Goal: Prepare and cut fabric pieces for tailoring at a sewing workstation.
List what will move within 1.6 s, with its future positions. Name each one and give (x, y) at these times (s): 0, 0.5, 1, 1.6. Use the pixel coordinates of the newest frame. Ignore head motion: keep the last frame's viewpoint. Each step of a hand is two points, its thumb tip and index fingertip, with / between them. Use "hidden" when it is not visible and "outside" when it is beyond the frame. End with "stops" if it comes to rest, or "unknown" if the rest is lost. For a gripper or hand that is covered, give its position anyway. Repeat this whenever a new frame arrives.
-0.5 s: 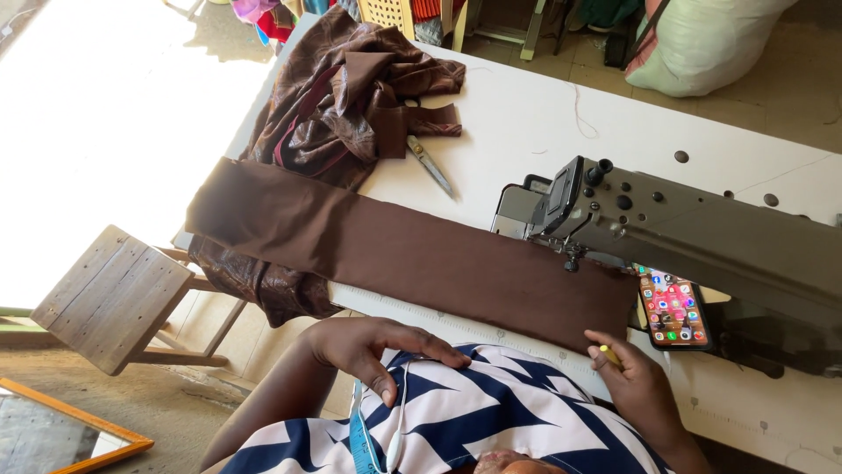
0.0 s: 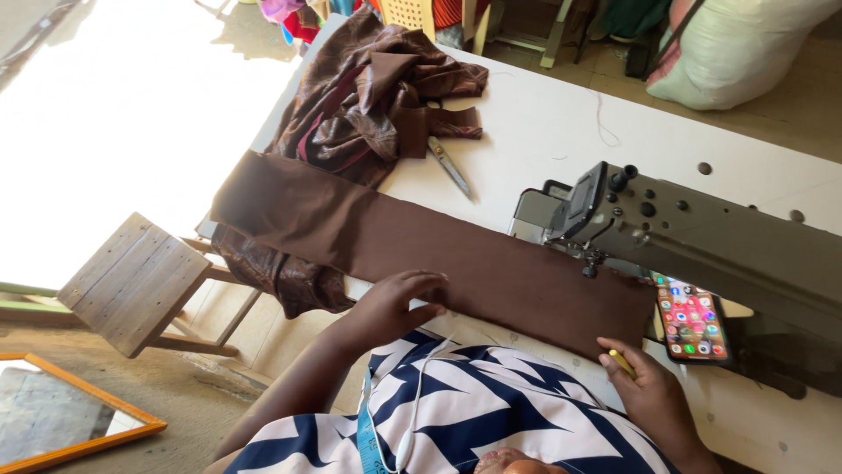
yellow marking pen: (621, 362) (625, 375) (597, 325) (610, 334)
left hand: (442, 314)/(448, 283) (429, 372)/(508, 366) (452, 347)/(527, 366) (529, 345)/(568, 334)
right hand: (607, 361)/(600, 345) (598, 371)/(565, 360) (575, 328)/(553, 315) (582, 334)/(563, 320)

